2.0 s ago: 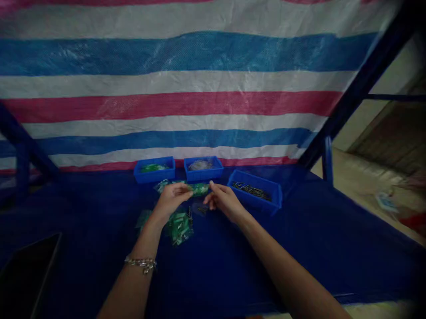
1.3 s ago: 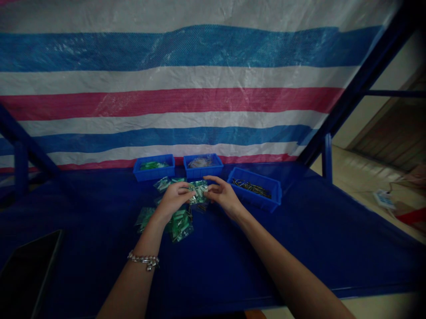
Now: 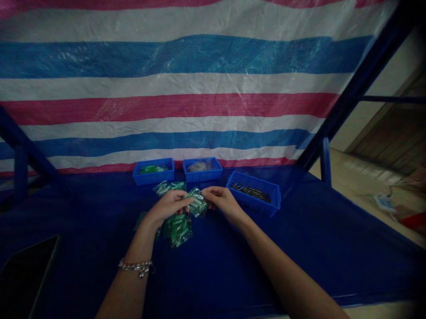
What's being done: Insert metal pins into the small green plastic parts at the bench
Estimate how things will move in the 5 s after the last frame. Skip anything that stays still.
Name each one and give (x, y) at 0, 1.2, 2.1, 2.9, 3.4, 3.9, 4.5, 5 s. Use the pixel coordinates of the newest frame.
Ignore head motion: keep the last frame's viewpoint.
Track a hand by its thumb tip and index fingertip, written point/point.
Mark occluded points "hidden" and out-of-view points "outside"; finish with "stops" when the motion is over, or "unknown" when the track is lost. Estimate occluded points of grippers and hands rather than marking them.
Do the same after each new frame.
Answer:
clear bag of green plastic parts: (197, 202) (145, 164) stops
small clear plastic bag: hidden (201, 204) (200, 196) (198, 191) (201, 193) (200, 194) stops
left hand: (196, 199)/(192, 205) (197, 198)/(201, 197) (200, 198)/(199, 189) stops
right hand: (203, 193)/(201, 195) (198, 215)/(199, 200) (201, 199)/(203, 190) (198, 200)/(199, 202) (200, 198)/(203, 200) stops

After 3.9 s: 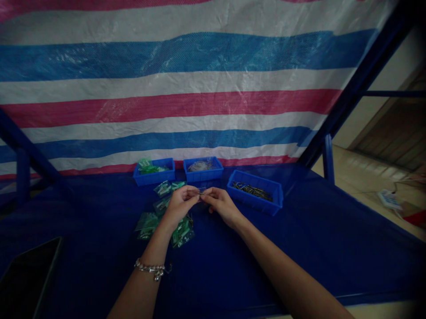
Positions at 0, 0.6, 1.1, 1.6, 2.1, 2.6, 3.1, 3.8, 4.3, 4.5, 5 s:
small clear plastic bag: (200, 194) (199, 196) (198, 195) (201, 198) (202, 202) (202, 202) (201, 201) (201, 187) (200, 190) (200, 192) (197, 195)
left hand: (201, 198)/(200, 192) (202, 198)/(200, 190) (202, 196)/(200, 189) (203, 198)/(201, 190) (204, 201)/(202, 191) (204, 200)/(202, 195) (200, 200)/(199, 200) (197, 196)/(201, 191) (200, 195)/(196, 182) (200, 196)/(200, 192) (196, 194)/(198, 194)

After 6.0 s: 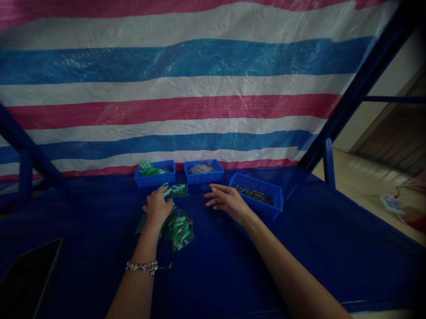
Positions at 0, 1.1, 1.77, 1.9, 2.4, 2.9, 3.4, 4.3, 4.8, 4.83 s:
thin metal pin: hidden hidden (193, 214) (196, 214) (200, 204) (202, 203) (199, 195) stops
left hand: (170, 199)/(169, 189) (172, 199)/(175, 197) (181, 198)/(189, 196) (181, 197)/(189, 196) (194, 207)/(199, 204) (198, 202)/(198, 202) (194, 195)/(195, 196) (197, 196)/(198, 196) stops
right hand: (212, 188)/(208, 184) (192, 232)/(195, 220) (199, 221)/(191, 213) (201, 218)/(197, 211) (208, 205)/(205, 207) (208, 203)/(206, 204) (204, 202)/(203, 198) (207, 198)/(205, 197) stops

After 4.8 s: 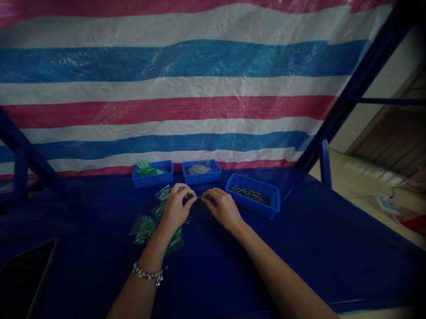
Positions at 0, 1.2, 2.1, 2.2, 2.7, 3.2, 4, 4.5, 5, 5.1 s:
thin metal pin: (199, 198) (199, 197) (199, 196) (200, 196) (242, 171) hidden hidden hidden hidden hidden
thin metal pin: hidden hidden hidden hidden (185, 216) (184, 216) (198, 198) stops
left hand: (195, 198)/(197, 198) (194, 197)/(196, 196) (195, 196)/(196, 196) (195, 197)/(197, 196) (172, 195)/(180, 192) (182, 212)/(186, 213) (192, 199)/(195, 200) stops
right hand: (204, 199)/(202, 199) (205, 198)/(201, 199) (205, 198)/(200, 198) (205, 197)/(200, 198) (245, 178)/(245, 176) (225, 184)/(227, 178) (202, 203)/(200, 199) (204, 200)/(202, 199) (204, 199)/(202, 194) (204, 198)/(202, 193)

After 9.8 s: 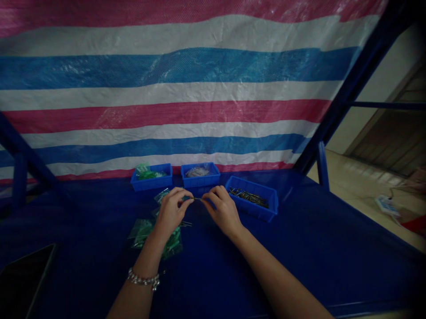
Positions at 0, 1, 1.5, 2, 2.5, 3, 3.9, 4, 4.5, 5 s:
thin metal pin: hidden (187, 223) (187, 223) (187, 223) (187, 223) (189, 218) (199, 209) (197, 207) (197, 201) (197, 200)
left hand: (192, 199)/(194, 199) (193, 199)/(194, 199) (193, 198)/(194, 198) (174, 203)/(175, 198) (182, 203)/(185, 202) (183, 202)/(188, 201) (192, 210)/(196, 205) (192, 210)/(196, 206) (191, 200)/(194, 201) (192, 200)/(194, 200)
right hand: (204, 200)/(202, 198) (204, 199)/(202, 199) (203, 201)/(201, 200) (244, 176)/(249, 175) (190, 224)/(189, 220) (198, 221)/(197, 221) (206, 211)/(203, 211) (205, 210)/(202, 209) (202, 207)/(200, 199) (203, 202)/(201, 203)

